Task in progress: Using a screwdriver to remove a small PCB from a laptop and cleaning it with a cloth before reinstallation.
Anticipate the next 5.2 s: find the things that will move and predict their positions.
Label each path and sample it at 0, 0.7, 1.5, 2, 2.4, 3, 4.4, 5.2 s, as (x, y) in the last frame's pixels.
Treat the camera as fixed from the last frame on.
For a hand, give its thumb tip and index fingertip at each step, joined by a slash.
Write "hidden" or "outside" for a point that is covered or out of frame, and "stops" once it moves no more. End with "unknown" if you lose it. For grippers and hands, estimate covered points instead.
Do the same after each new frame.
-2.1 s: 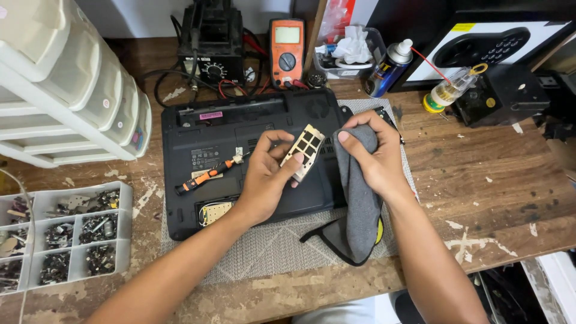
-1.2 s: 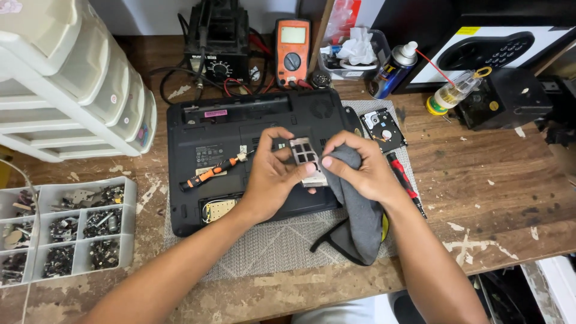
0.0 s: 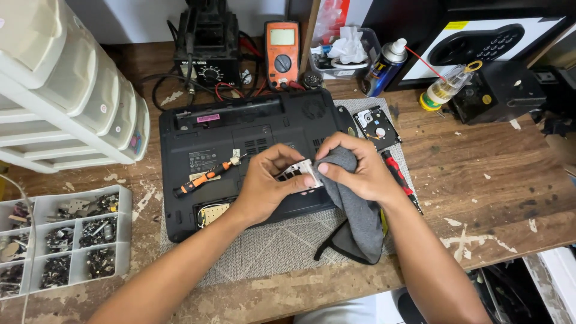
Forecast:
small black cover panel with metal-lined underside: (299, 174) (298, 180) (301, 179) (296, 171) (294, 166) (304, 176) (306, 179) (292, 164)
gray and yellow cleaning cloth: (357, 207) (359, 209) (356, 211) (357, 209) (357, 209) (354, 209) (353, 207) (356, 222)
left hand: (313, 180)/(302, 158) (320, 186)/(307, 170) (319, 184)/(305, 168) (311, 172)/(296, 163) (304, 160)/(298, 155) (313, 167)/(308, 159) (315, 171)/(311, 165) (289, 149)/(297, 146)
right hand: (320, 165)/(318, 159) (320, 173)/(318, 167) (314, 173)/(315, 166) (320, 168)/(319, 162) (322, 164)/(323, 159) (317, 164)/(324, 158) (319, 162)/(322, 156) (305, 194)/(306, 186)

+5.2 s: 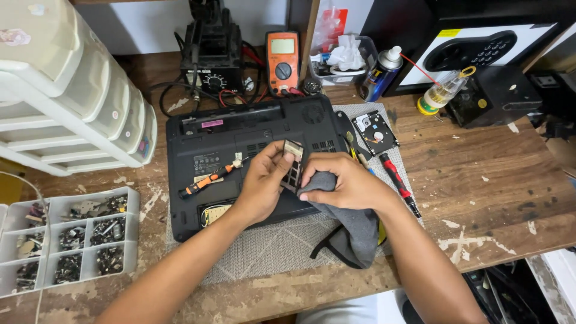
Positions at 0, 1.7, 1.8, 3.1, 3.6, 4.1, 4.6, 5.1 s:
small black cover panel with metal-lined underside: (292, 167) (301, 150) (301, 150) (300, 150) (301, 153) (302, 158) (303, 167) (301, 173)
gray and yellow cleaning cloth: (353, 221) (347, 198) (348, 199) (346, 199) (347, 206) (353, 209) (344, 202) (349, 218)
left hand: (289, 152)/(297, 149) outside (300, 16)/(299, 9) unknown
right hand: (304, 195)/(304, 187) (308, 151)/(307, 140) (309, 151)/(308, 140) (306, 151)/(305, 140) (307, 153)/(308, 140) (307, 155)/(309, 132) (315, 147)/(327, 133) (304, 187)/(306, 180)

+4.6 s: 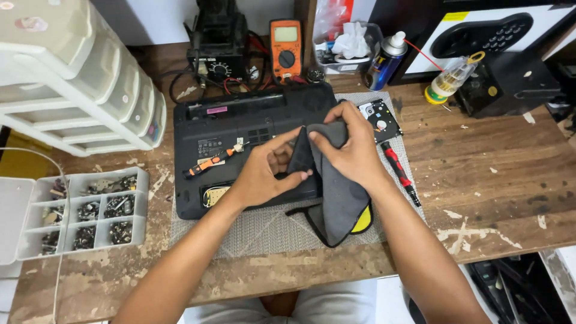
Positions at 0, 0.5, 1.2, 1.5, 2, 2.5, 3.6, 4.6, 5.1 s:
gray and yellow cleaning cloth: (340, 189) (343, 204) (338, 201) (338, 204) (335, 191) (338, 189) (345, 204) (336, 190) (339, 189)
left hand: (307, 178)/(304, 128) (307, 194)/(296, 132) (306, 190)/(294, 124) (310, 201)/(303, 133) (312, 197)/(303, 126) (314, 193)/(304, 131) (314, 189)/(301, 130) (309, 193)/(306, 131) (308, 192)/(309, 134)
right hand: (314, 135)/(324, 122) (300, 173)/(302, 166) (300, 159)/(302, 155) (299, 160)/(303, 153) (311, 136)/(313, 130) (317, 137)/(316, 131) (310, 173)/(312, 165) (312, 135)/(311, 132) (313, 132)/(315, 127)

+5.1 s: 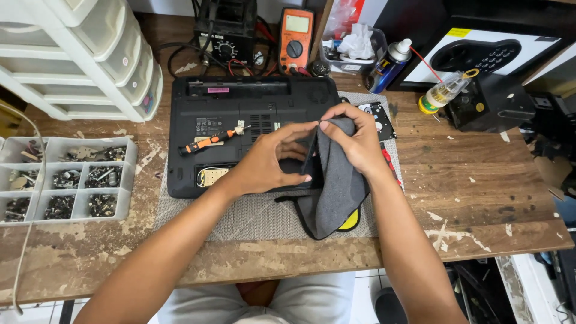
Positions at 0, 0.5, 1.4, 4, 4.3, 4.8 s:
small black cover panel with metal-lined underside: (311, 152) (313, 150) (303, 135) (283, 134) (286, 132) (289, 135)
left hand: (309, 181)/(316, 123) (308, 181)/(316, 137) (304, 150)/(303, 117) (293, 134)/(278, 128) (296, 133)/(281, 126) (295, 143)/(278, 114)
right hand: (319, 122)/(321, 118) (321, 125)/(323, 124) (316, 132)/(313, 127) unknown

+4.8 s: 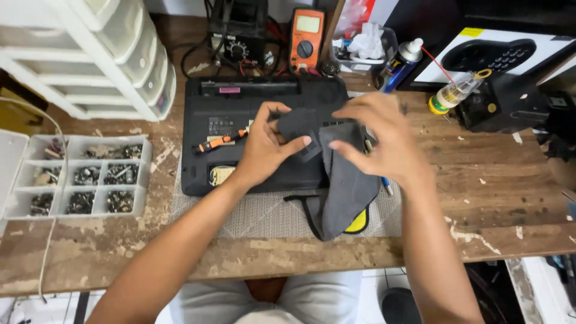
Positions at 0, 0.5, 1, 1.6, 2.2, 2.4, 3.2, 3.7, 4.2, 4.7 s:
small black cover panel with metal-lined underside: (301, 133) (300, 121) (298, 128) (300, 128) (297, 125) (295, 125) (178, 108) (142, 106) (173, 117) (163, 123)
gray and yellow cleaning cloth: (347, 184) (346, 188) (341, 186) (341, 189) (338, 191) (335, 192) (373, 166) stops
orange and black screwdriver: (221, 140) (221, 140) (221, 140) (221, 140) (221, 140) (221, 140) (221, 140) (242, 119) (272, 121) (246, 139)
left hand: (307, 140)/(290, 112) (304, 131)/(295, 122) (301, 133)/(289, 113) (300, 130)/(293, 111) (298, 127)/(288, 109) (299, 130)/(289, 109) (217, 98)/(219, 82) (197, 101)/(202, 97) (209, 113)/(198, 100) (204, 146)/(207, 150)
right hand: (330, 143)/(333, 117) (327, 147)/(328, 137) (327, 133)/(333, 128) (322, 136)/(322, 134) (318, 140)/(319, 137) (315, 141)/(313, 138) (301, 132)/(294, 124) (260, 127)/(259, 122) (272, 133)/(275, 108) (248, 160)/(270, 112)

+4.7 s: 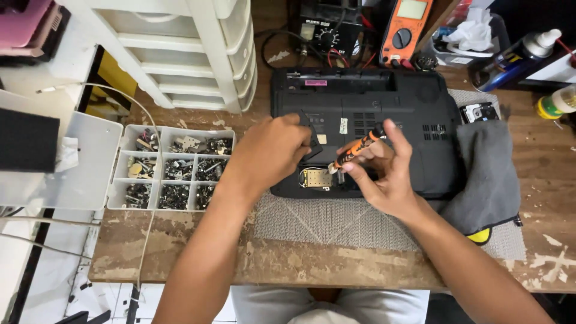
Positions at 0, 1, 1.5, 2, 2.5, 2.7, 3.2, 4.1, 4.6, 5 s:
orange and black screwdriver: (358, 147) (311, 141) (302, 179) (312, 169) (336, 139) (327, 142) (314, 143) (341, 130) (345, 135) (347, 134)
left hand: (301, 149)/(302, 153) (288, 182)/(286, 179) (291, 187)/(291, 180) (298, 172)/(300, 171) (294, 184)/(298, 180) (291, 183)/(295, 178) (293, 191)/(296, 184) (292, 194)/(294, 175) (297, 180)/(297, 175) (296, 181)/(299, 172)
right hand: (349, 167)/(393, 118) (309, 156)/(320, 105) (307, 148)/(299, 141) (314, 181)/(304, 146) (335, 143)/(357, 92) (323, 150)/(342, 104) (314, 143)/(321, 102) (344, 132)/(369, 93) stops

